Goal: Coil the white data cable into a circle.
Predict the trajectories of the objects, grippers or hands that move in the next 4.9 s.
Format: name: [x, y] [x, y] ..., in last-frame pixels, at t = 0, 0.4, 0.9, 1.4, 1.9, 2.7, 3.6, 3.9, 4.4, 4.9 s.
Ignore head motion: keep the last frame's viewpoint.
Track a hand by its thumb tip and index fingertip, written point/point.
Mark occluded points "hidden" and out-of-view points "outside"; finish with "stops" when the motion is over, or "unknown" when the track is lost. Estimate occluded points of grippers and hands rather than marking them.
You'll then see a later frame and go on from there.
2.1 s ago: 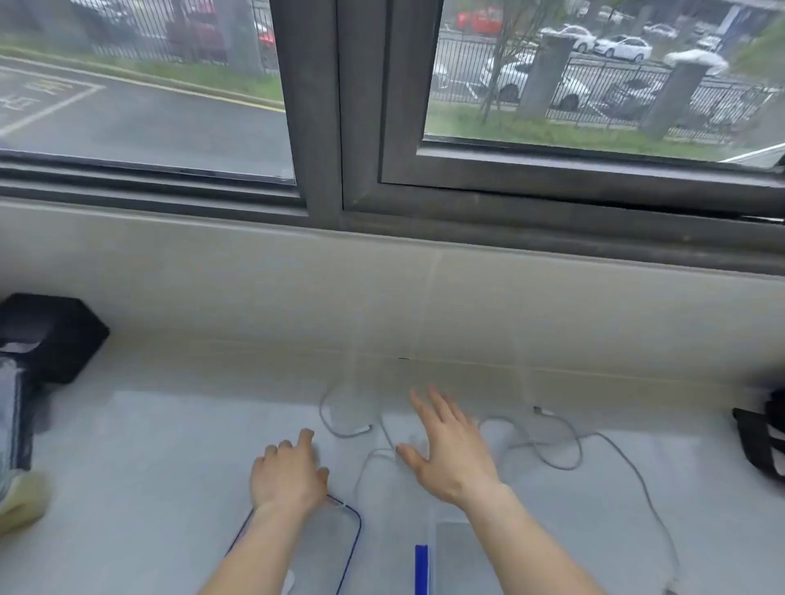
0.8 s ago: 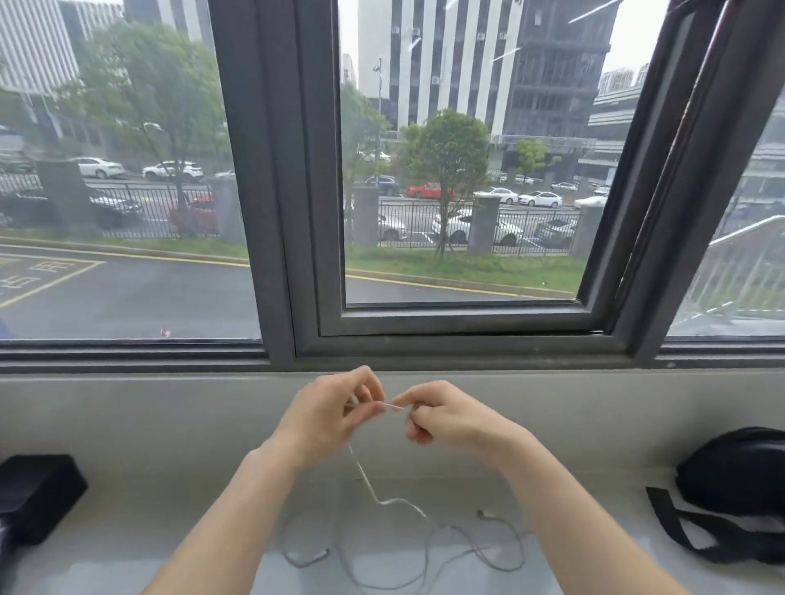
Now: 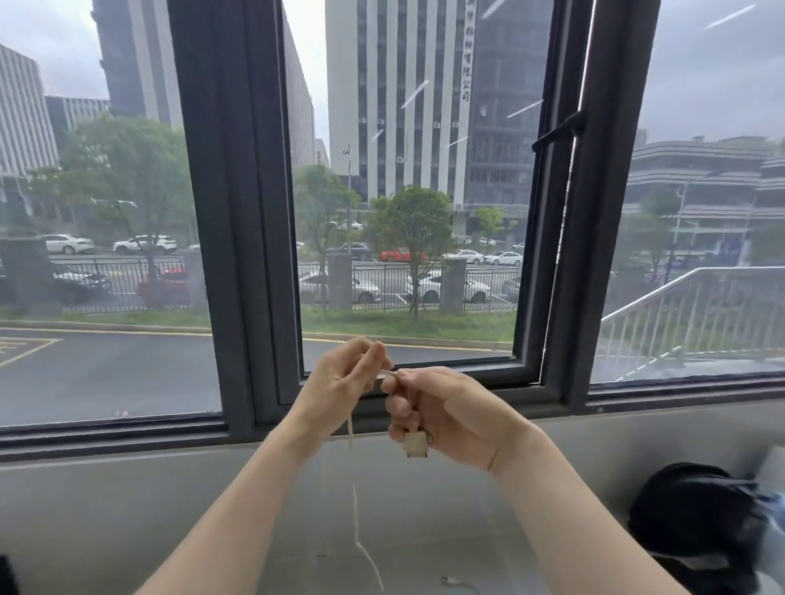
off-white data cable with wide connector: [358, 423] [404, 381] [393, 385] [394, 384] [393, 387] [393, 390] [402, 393] [411, 400] [411, 349] [422, 348]
left hand: [380, 342]/[388, 370] [391, 420]/[404, 444] [388, 378]/[381, 378] [370, 363]/[365, 366] [381, 346]/[380, 347] [357, 357]/[368, 367] [389, 366]/[384, 370] [403, 396]/[380, 383] [393, 363]/[404, 379] [416, 392]/[406, 408]
right hand: [393, 373]/[381, 388] [418, 314]/[407, 289] [398, 373]/[374, 374] [416, 393]/[399, 346] [384, 362]/[367, 368] [383, 352]/[363, 354] [397, 361]/[376, 390] [409, 390]/[401, 418] [410, 321]/[386, 316] [421, 331]/[404, 317]

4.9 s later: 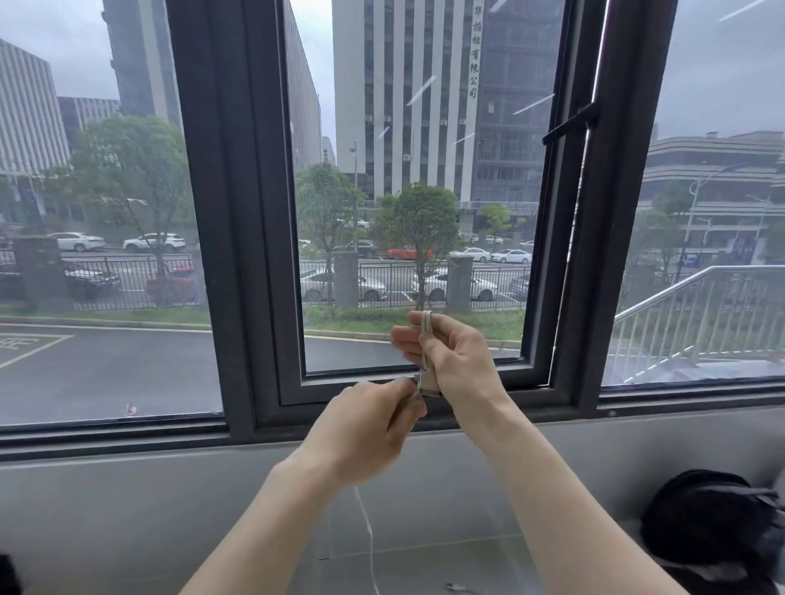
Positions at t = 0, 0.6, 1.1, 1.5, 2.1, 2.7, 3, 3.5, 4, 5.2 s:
off-white data cable with wide connector: [426, 350] [407, 405] [406, 363] [421, 364] [411, 396] [413, 350] [413, 390] [408, 422] [388, 413] [389, 421]
left hand: [419, 397]/[409, 415] [390, 381]/[379, 371] [393, 389]/[403, 399] [412, 406]/[409, 420] [374, 351]/[373, 359] [409, 418]/[420, 442] [406, 414]/[396, 423] [369, 367]/[358, 370] [372, 371]/[379, 397] [369, 426]/[363, 394]
right hand: [425, 333]/[407, 318] [398, 377]/[379, 404] [401, 331]/[372, 332] [414, 351]/[400, 340] [399, 361]/[381, 391] [412, 324]/[390, 319] [399, 367]/[385, 379] [395, 398]/[377, 428] [388, 385]/[382, 414] [384, 397]/[369, 422]

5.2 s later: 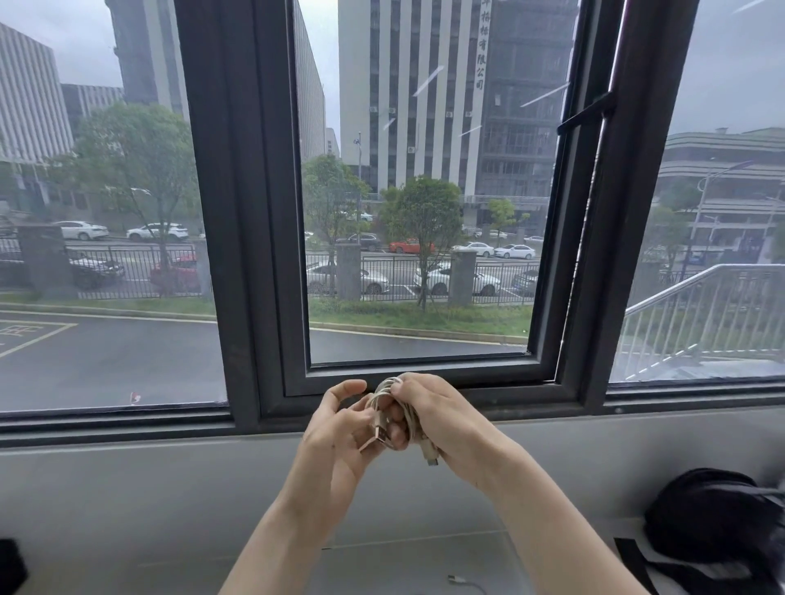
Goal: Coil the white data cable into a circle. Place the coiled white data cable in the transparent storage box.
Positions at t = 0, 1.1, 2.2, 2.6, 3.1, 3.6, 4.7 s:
off-white data cable with wide connector: [399, 415] [398, 409] [386, 454] [384, 495] outside outside outside
left hand: [378, 419]/[371, 387] [342, 406]/[339, 399] [371, 442]/[368, 434] [369, 489]/[364, 482] outside outside outside
right hand: [394, 390]/[379, 415] [391, 401]/[390, 416] [406, 459]/[395, 444] [392, 493]/[393, 480] outside outside outside

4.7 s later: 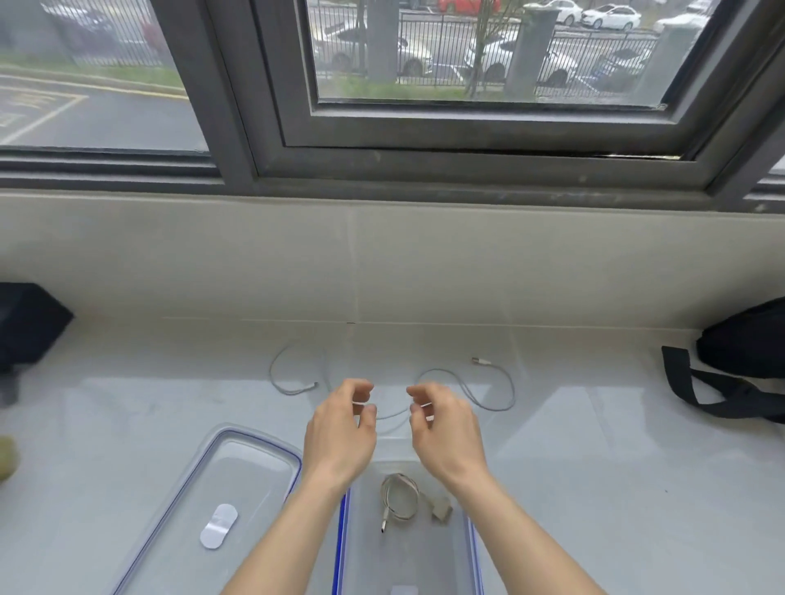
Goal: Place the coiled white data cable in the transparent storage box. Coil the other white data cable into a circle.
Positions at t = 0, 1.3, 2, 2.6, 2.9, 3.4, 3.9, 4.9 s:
white data cable with small connectors: [399, 413] [447, 337] [364, 31] hidden hidden hidden hidden hidden
left hand: [367, 404]/[371, 388] [433, 356]/[436, 326] [348, 74]/[344, 89] outside outside outside outside outside
right hand: [416, 405]/[407, 392] [449, 356]/[453, 360] [427, 213]/[410, 211] unknown

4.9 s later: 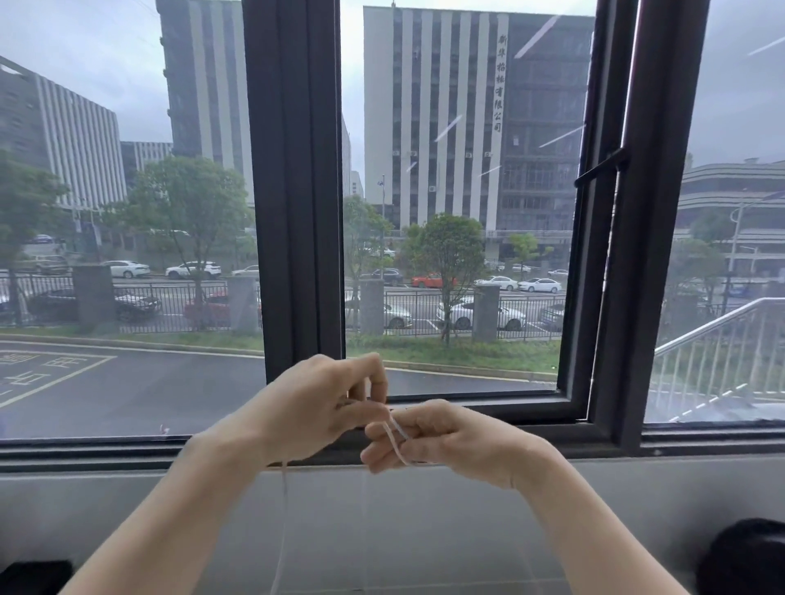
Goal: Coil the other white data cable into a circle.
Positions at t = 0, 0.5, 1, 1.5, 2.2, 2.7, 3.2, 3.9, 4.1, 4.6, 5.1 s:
white data cable with small connectors: [395, 439] [382, 419] [382, 420] [404, 400] [389, 440] [383, 434] [405, 395] [393, 444] [394, 449] [385, 436] [404, 409]
left hand: [389, 410]/[380, 402] [381, 356]/[376, 368] [366, 396]/[375, 430] [391, 457]/[396, 474] [383, 406]/[373, 403] [366, 386]/[372, 402] [392, 455]/[412, 463] [389, 413]/[376, 402] [378, 402]/[377, 405] [380, 416]/[383, 428] [405, 465]/[419, 446]
right hand: [400, 442]/[375, 435] [382, 429]/[358, 445] [375, 407]/[347, 413] [398, 386]/[380, 365] [386, 414]/[359, 439] [379, 415]/[358, 437] [404, 380]/[380, 379] [390, 429]/[367, 447] [391, 430]/[365, 451] [379, 412]/[361, 439] [404, 395]/[380, 399]

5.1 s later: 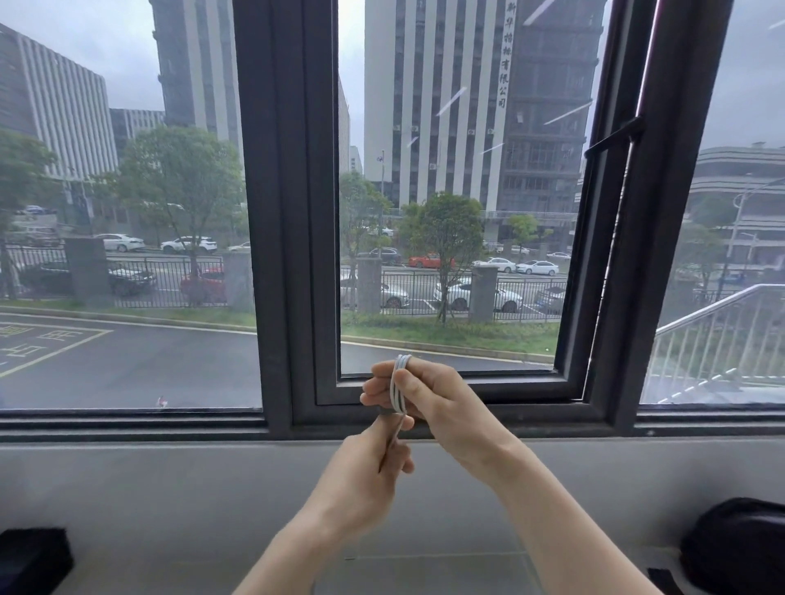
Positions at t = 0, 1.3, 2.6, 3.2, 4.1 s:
white data cable with small connectors: [399, 385] [375, 432] [409, 393] [404, 434] [382, 413]
left hand: [399, 441]/[413, 423] [382, 356]/[379, 357] [383, 469]/[416, 465] [437, 437]/[419, 445] [377, 378]/[373, 392]
right hand: [400, 370]/[374, 374] [375, 411]/[337, 441] [410, 370]/[378, 382] [387, 416]/[370, 442] [356, 412]/[355, 433]

